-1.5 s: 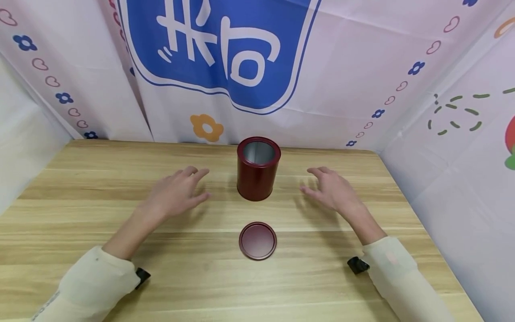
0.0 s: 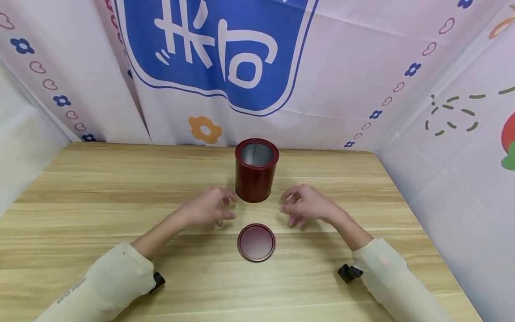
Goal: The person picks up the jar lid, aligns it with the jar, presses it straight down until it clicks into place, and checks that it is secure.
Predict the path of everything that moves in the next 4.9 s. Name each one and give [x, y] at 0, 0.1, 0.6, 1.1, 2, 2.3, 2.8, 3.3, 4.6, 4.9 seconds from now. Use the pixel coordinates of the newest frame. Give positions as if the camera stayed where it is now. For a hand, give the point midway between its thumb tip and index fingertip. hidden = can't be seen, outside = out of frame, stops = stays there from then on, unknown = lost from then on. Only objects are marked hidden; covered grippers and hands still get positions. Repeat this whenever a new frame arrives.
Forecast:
round dark red jar lid: [256, 242] [256, 242] [256, 242] [256, 242] [256, 242] [256, 242] [256, 242] [255, 240] [255, 230] [256, 229]
left hand: [230, 209] [231, 209] [237, 218] [239, 219] [237, 218] [236, 218] [236, 219] [236, 219] [238, 216] [238, 215]
right hand: [273, 206] [272, 209] [267, 219] [263, 219] [263, 217] [263, 217] [263, 217] [263, 216] [264, 208] [264, 208]

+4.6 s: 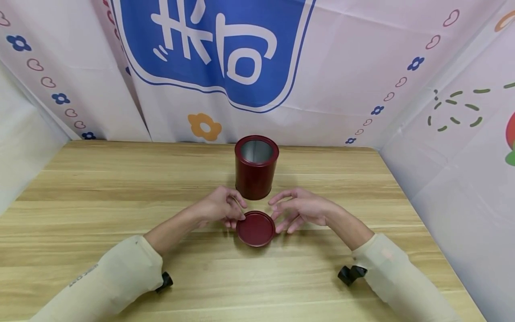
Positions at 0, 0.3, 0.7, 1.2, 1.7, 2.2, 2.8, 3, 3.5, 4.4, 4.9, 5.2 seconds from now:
round dark red jar lid: [255, 228] [256, 227] [256, 222] [257, 219] [258, 215] [259, 212] [260, 209] [259, 208] [260, 203] [261, 196] [260, 190] [260, 184]
left hand: [238, 213] [238, 212] [238, 210] [238, 207] [239, 203] [241, 202] [240, 199] [240, 198] [240, 193] [241, 186] [239, 180] [240, 175]
right hand: [264, 206] [264, 205] [263, 206] [263, 205] [262, 203] [263, 202] [264, 200] [264, 199] [264, 193] [267, 185] [267, 179] [267, 174]

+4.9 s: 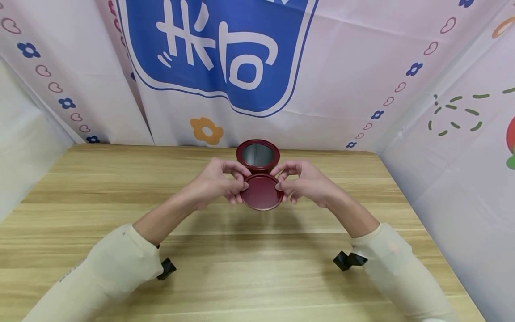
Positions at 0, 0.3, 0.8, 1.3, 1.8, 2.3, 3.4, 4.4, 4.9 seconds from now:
round dark red jar lid: [262, 192] [262, 187] [261, 183] [261, 174] [260, 167] [260, 162] [259, 152] stops
left hand: [241, 182] [242, 178] [242, 173] [242, 165] [240, 158] [241, 153] [240, 145] stops
right hand: [268, 181] [268, 177] [268, 172] [267, 165] [266, 158] [265, 153] [263, 144] stops

